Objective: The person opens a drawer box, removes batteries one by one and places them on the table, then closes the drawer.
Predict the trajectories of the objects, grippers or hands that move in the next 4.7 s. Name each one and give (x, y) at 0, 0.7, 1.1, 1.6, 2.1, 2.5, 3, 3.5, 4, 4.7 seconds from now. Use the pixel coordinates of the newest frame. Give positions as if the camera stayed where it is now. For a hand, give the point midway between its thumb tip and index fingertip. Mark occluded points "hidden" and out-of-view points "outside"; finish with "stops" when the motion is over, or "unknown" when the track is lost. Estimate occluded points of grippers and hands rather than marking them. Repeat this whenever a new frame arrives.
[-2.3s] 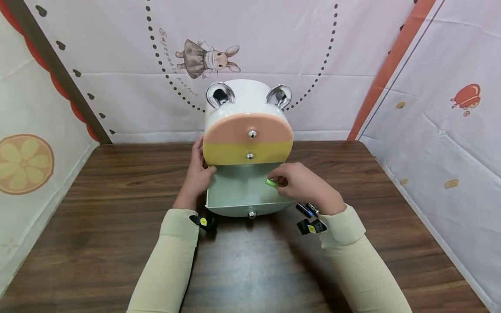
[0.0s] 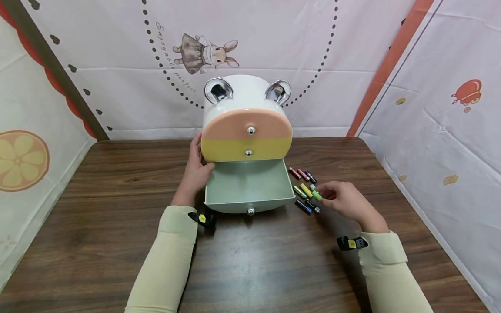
green battery: (317, 196) (321, 201) stops
right hand: (317, 197) (321, 203) (321, 205) (321, 206) (321, 205) (321, 203) (307, 198) (276, 210) (250, 216) (244, 214)

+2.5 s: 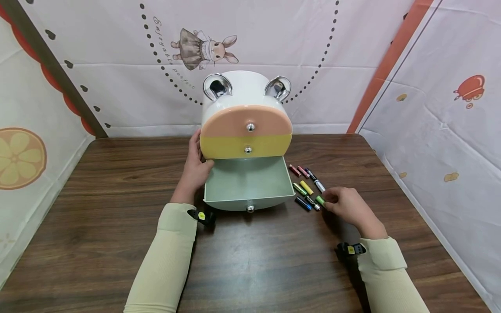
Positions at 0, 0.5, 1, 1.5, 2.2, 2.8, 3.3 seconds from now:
pale green drawer: (248, 183) (248, 183) (248, 183) (248, 183) (249, 183) (248, 177) (247, 168)
right hand: (321, 201) (307, 196) (276, 208) (250, 214) (244, 212) (243, 204) (243, 187)

